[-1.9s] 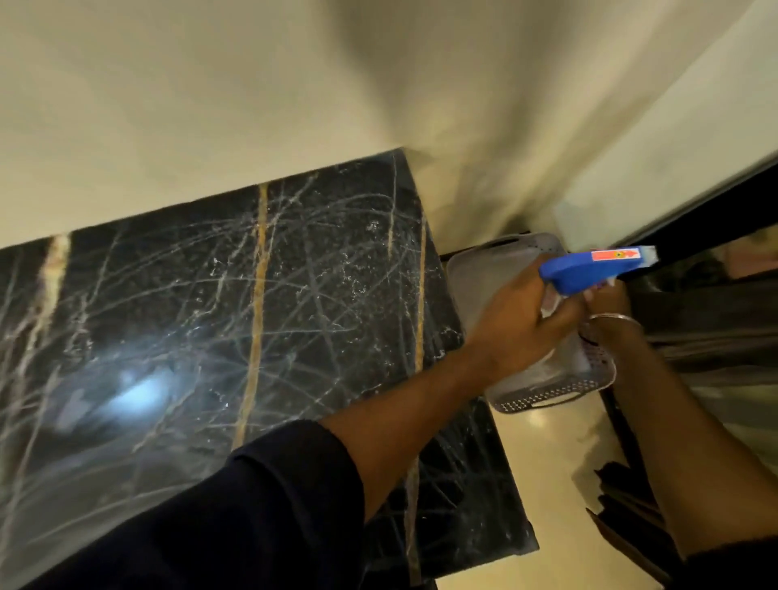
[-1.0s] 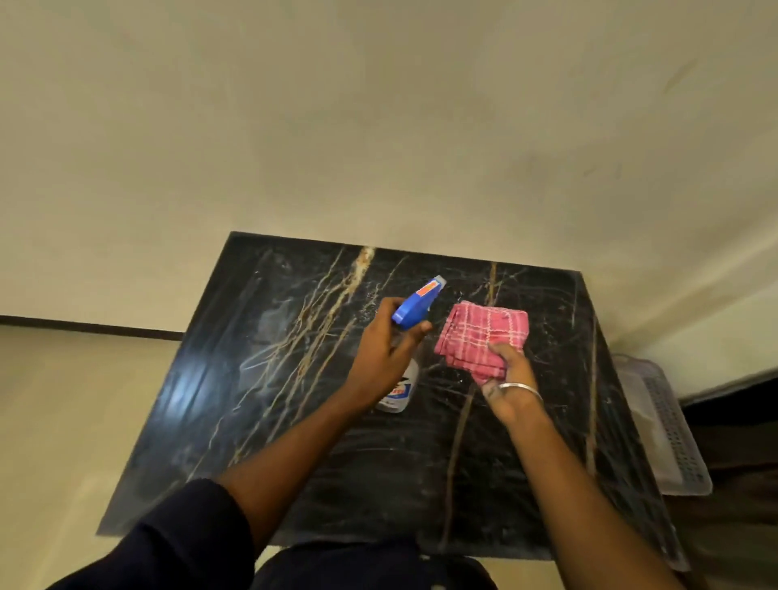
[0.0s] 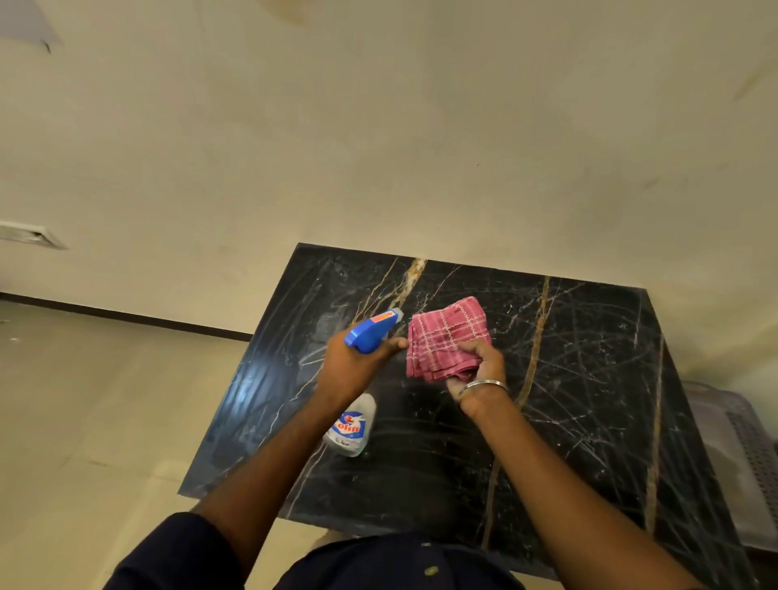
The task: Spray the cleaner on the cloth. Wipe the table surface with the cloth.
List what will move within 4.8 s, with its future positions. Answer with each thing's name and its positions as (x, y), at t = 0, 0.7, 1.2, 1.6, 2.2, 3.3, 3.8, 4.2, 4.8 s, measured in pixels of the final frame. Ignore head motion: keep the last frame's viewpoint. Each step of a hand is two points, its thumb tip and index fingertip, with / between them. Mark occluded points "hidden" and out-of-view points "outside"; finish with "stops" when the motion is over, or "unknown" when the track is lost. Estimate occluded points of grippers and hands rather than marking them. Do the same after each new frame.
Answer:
clear spray bottle with blue trigger: (360, 387) (315, 388) (319, 379) (320, 381) (312, 377) (259, 343) (253, 337) (258, 350) (238, 362)
pink checked cloth: (446, 339) (401, 330) (407, 333) (413, 333) (410, 330) (360, 283) (294, 263) (378, 267) (308, 287)
left hand: (401, 341)/(388, 343) (362, 326)/(356, 322) (366, 327)/(361, 321) (366, 324)/(360, 320) (360, 319)/(353, 322) (292, 286)/(290, 293) (285, 288)/(278, 292) (294, 302)/(287, 308) (273, 309)/(267, 311)
right hand: (452, 345)/(453, 333) (411, 333)/(408, 325) (419, 346)/(418, 334) (424, 346)/(428, 338) (420, 341)/(419, 328) (338, 290)/(350, 271) (278, 276)/(277, 253) (363, 274)/(372, 257) (296, 302)/(293, 282)

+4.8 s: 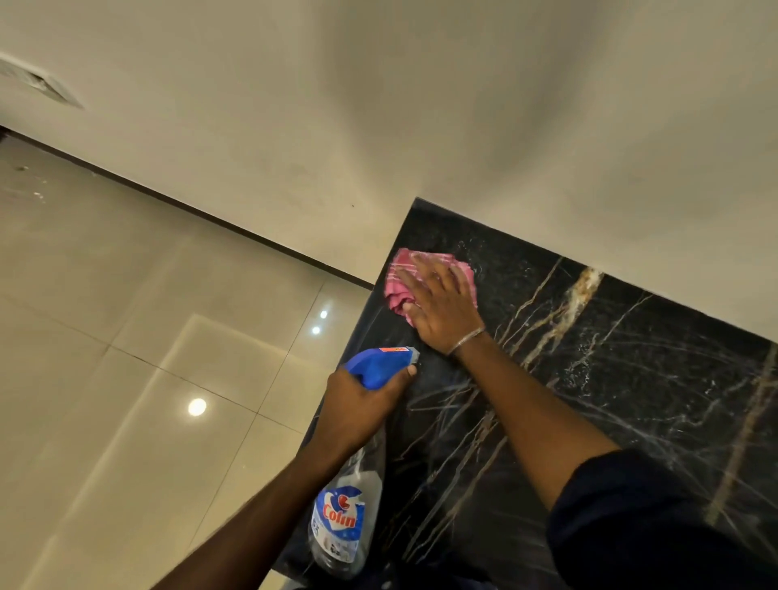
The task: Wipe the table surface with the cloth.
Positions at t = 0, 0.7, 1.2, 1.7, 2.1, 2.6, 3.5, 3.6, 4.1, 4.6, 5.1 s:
clear spray bottle with blue trigger: (357, 460) (341, 476) (354, 479) (327, 489) (340, 483) (311, 507) (298, 526) (304, 520) (316, 540) (324, 557) (329, 574)
pink checked cloth: (429, 285) (428, 285) (493, 324) (413, 313) (507, 364) (394, 325) (401, 354) (429, 370) (398, 367) (457, 408) (378, 373)
left hand: (408, 365)/(398, 366) (390, 375)/(381, 379) (407, 382)/(395, 386) (377, 386)/(364, 392) (393, 387)/(380, 386) (362, 400)/(348, 398) (341, 406)/(331, 409) (342, 401)/(332, 406) (347, 420)/(339, 434) (357, 439)/(353, 454) (351, 464)/(347, 478)
right hand: (410, 305)/(408, 268) (394, 298)/(413, 259) (464, 336)/(477, 304) (379, 330)/(395, 289) (474, 371)/(494, 340) (360, 346)/(372, 302) (377, 380)/(380, 336) (406, 394)/(410, 352) (362, 387)/(374, 341) (441, 435)/(430, 394) (363, 398)/(343, 362)

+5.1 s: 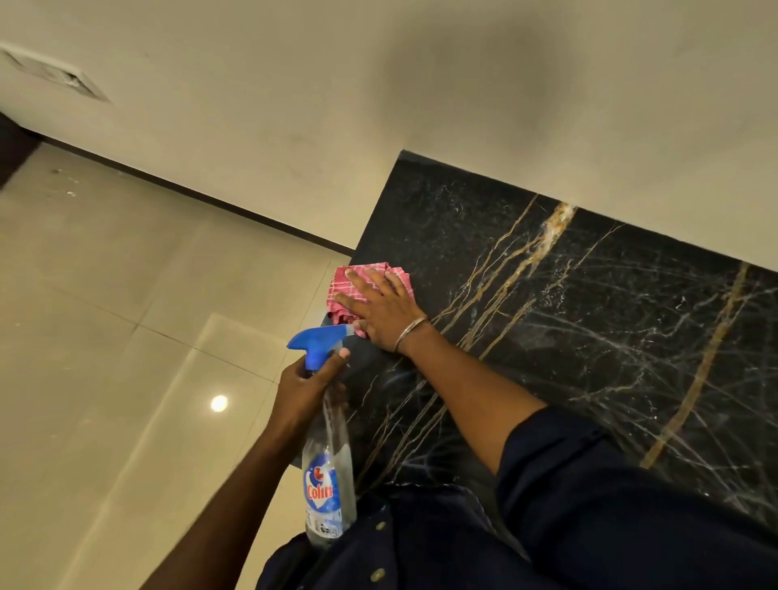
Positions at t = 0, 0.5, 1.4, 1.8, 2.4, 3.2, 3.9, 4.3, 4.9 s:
clear spray bottle with blue trigger: (326, 437) (335, 448) (341, 460) (330, 467) (326, 482) (317, 488) (320, 500) (323, 503) (341, 462)
pink checked cloth: (370, 297) (424, 333) (420, 353) (343, 325) (372, 363) (388, 402) (415, 447) (341, 406) (470, 341)
left hand: (342, 351)/(341, 367) (337, 351)/(325, 370) (332, 363)/(327, 387) (320, 366)/(317, 390) (314, 380)/(314, 402) (302, 385)/(304, 409) (302, 393)/(305, 417) (308, 394)/(304, 416) (347, 348)/(348, 372)
right hand: (357, 319)/(338, 287) (416, 362)/(396, 327) (414, 386)/(389, 351) (335, 355)/(309, 326) (366, 394)/(337, 364) (383, 442)/(356, 407) (414, 489)/(382, 457) (324, 458)/(297, 417) (464, 368)/(449, 337)

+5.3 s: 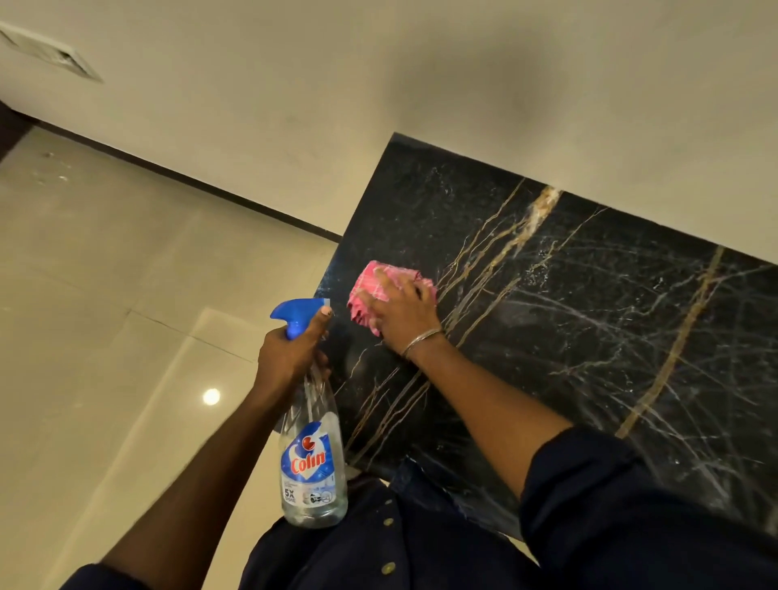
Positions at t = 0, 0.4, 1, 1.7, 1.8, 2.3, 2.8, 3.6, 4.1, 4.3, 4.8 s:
clear spray bottle with blue trigger: (308, 416) (326, 398) (357, 390) (419, 390) (423, 388) (435, 342) (419, 293) (426, 283) (436, 287) (437, 288) (446, 291)
pink checked cloth: (390, 297) (440, 341) (488, 321) (546, 345) (543, 341) (553, 247) (500, 222) (546, 215) (580, 227) (560, 227) (566, 245)
left hand: (319, 306)/(321, 336) (346, 292)/(346, 317) (408, 312)/(396, 322) (475, 327)/(464, 325) (476, 326)/(466, 323) (482, 279)/(466, 289) (465, 237)/(448, 245) (470, 230)/(453, 243) (490, 229)/(461, 246) (496, 230)/(460, 251) (507, 223)/(471, 250)
right hand: (378, 323)/(362, 288) (439, 381)/(415, 340) (506, 317)/(487, 304) (571, 343)/(552, 335) (568, 337)/(547, 329) (543, 248)/(560, 221) (469, 222)/(493, 190) (524, 207)/(552, 185) (557, 227)/(572, 201) (536, 221)/(563, 196) (545, 246)/(559, 219)

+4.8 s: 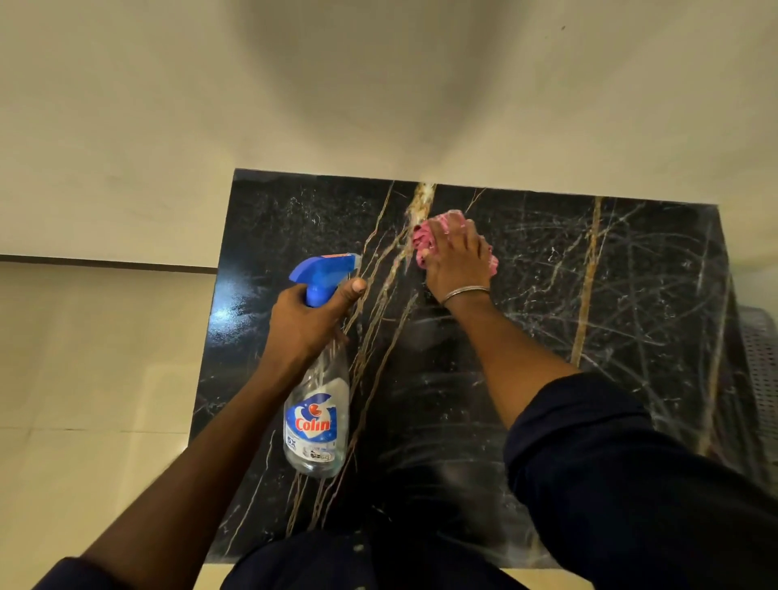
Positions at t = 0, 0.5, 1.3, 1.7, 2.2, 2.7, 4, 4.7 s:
clear spray bottle with blue trigger: (319, 370) (293, 393) (288, 439) (285, 450) (288, 482) (275, 497) (291, 470) (298, 475)
pink checked cloth: (452, 244) (386, 267) (386, 309) (486, 308) (400, 336) (449, 341) (478, 382) (465, 396)
left hand: (358, 277)/(340, 303) (326, 293)/(316, 319) (318, 337)/(316, 358) (315, 350)/(311, 363) (324, 378)/(319, 390) (309, 393)/(307, 398) (336, 373)/(331, 376) (351, 380)/(341, 387)
right hand: (432, 252)/(438, 219) (360, 281)/(366, 244) (360, 326)/(364, 287) (468, 313)/(478, 280) (380, 354)/(376, 316) (425, 346)/(438, 312) (461, 389)/(468, 352) (453, 410)/(458, 371)

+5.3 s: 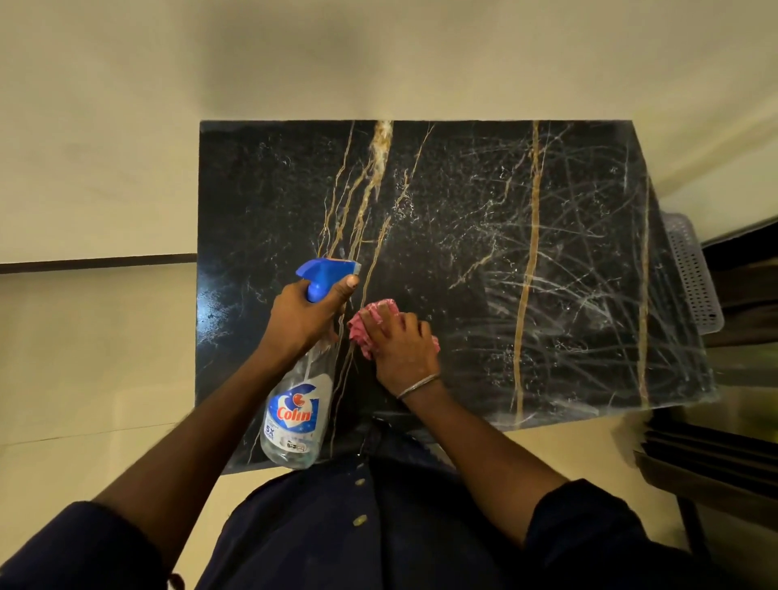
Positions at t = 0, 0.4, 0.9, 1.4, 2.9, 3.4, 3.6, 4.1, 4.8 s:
clear spray bottle with blue trigger: (306, 367) (309, 373) (315, 382) (316, 388) (396, 380) (424, 377) (420, 388) (407, 395) (396, 360)
pink checked cloth: (388, 331) (451, 320) (382, 366) (452, 375) (463, 380) (463, 365) (433, 358) (495, 345) (516, 336)
left hand: (346, 277)/(337, 300) (350, 287)/(342, 307) (362, 297)/(349, 318) (360, 303)/(349, 322) (416, 286)/(393, 303) (441, 280)/(421, 304) (436, 288)/(415, 316) (415, 297)/(400, 318) (419, 264)/(400, 284)
right hand: (379, 362)/(369, 315) (443, 340)/(443, 304) (369, 392)/(365, 351) (434, 397)/(437, 370) (464, 406)/(437, 386) (466, 396)/(439, 374) (439, 390)/(412, 367) (495, 372)/(468, 349) (507, 360)/(495, 330)

